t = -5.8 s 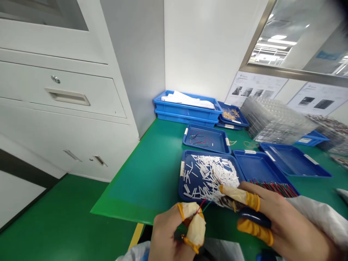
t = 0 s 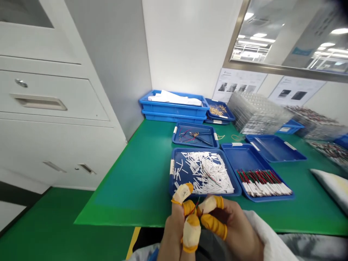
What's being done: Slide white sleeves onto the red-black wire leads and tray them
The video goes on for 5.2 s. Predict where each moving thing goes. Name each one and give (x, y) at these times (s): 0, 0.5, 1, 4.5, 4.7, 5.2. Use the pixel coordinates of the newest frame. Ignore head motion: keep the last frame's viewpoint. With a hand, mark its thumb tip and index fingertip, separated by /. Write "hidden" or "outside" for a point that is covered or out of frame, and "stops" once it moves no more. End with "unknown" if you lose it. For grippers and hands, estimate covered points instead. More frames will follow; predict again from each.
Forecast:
red, green and black wire lead: (197, 207) (197, 222) (201, 210) hidden hidden (202, 206)
right hand: (202, 226)/(202, 220) (203, 239)/(204, 229) (199, 222)/(201, 224) (218, 186)/(220, 179) (218, 188)/(221, 180) (219, 191)/(222, 180)

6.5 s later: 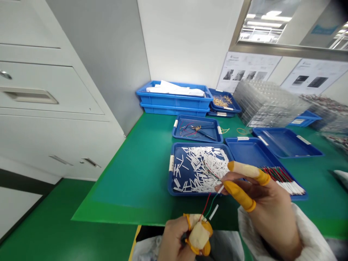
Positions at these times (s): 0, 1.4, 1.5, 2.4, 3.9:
red, green and black wire lead: (207, 208) (198, 205) (198, 205) (211, 207) (214, 211)
short white sleeve: (214, 212) (205, 207) (205, 206) (216, 214) (213, 216)
short white sleeve: (220, 189) (202, 201) (201, 202) (214, 209) (210, 215)
short white sleeve: hidden hidden hidden (221, 188) (206, 218)
right hand: (228, 187)/(234, 171) (208, 180)/(204, 184) (209, 178)/(207, 182) (226, 184)/(226, 174) (220, 227)/(217, 205)

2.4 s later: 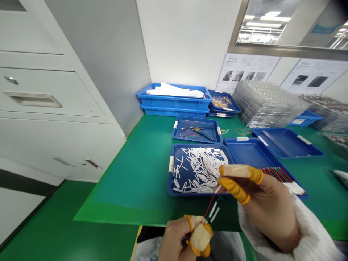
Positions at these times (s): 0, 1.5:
short white sleeve: (218, 188) (204, 218)
left hand: (200, 233)/(200, 253) (207, 228)/(210, 245)
right hand: (223, 184)/(223, 175) (217, 226)/(214, 205)

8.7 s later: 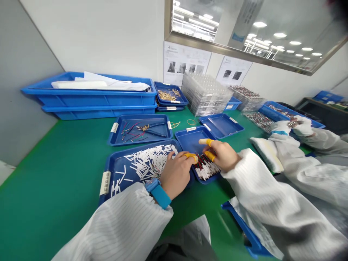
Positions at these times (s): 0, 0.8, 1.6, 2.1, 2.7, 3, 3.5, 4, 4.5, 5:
red, green and black wire lead: hidden hidden (216, 148) (207, 157) (201, 183) (219, 177) (235, 170) hidden hidden hidden
left hand: (184, 166)/(197, 164) (191, 162)/(196, 157) (215, 161)/(220, 166) (208, 175)/(215, 177) (211, 191)/(211, 187) (193, 159)/(197, 161) (194, 155)/(202, 158) (194, 153)/(202, 153) (201, 154)/(206, 153) (197, 153)/(206, 151)
right hand: (208, 153)/(199, 144) (209, 147)/(202, 139) (227, 152)/(219, 148) (214, 185)/(213, 189) (215, 203)/(213, 198) (236, 197)/(234, 191) (248, 183)/(249, 180) (214, 176)/(214, 172) (227, 168)/(216, 157) (218, 171)/(209, 160)

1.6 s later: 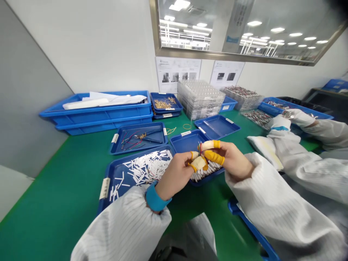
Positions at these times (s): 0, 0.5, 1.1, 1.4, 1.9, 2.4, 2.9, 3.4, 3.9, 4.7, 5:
red, green and black wire lead: (200, 151) (189, 160) (188, 186) (211, 179) (228, 171) hidden hidden hidden hidden hidden hidden
left hand: (200, 163)/(205, 167) (189, 177)/(196, 178) (196, 192)/(197, 188) (183, 163)/(188, 165) (186, 159)/(195, 161) (186, 157)/(195, 156) (194, 158)/(200, 156) stops
right hand: (206, 154)/(202, 150) (194, 186)/(194, 190) (202, 205)/(199, 199) (227, 198)/(225, 192) (240, 183)/(242, 181) (205, 178)/(204, 174) (220, 169)/(207, 160) (210, 173)/(201, 162) (215, 173)/(207, 161) (210, 172)/(202, 164) (211, 171)/(203, 164)

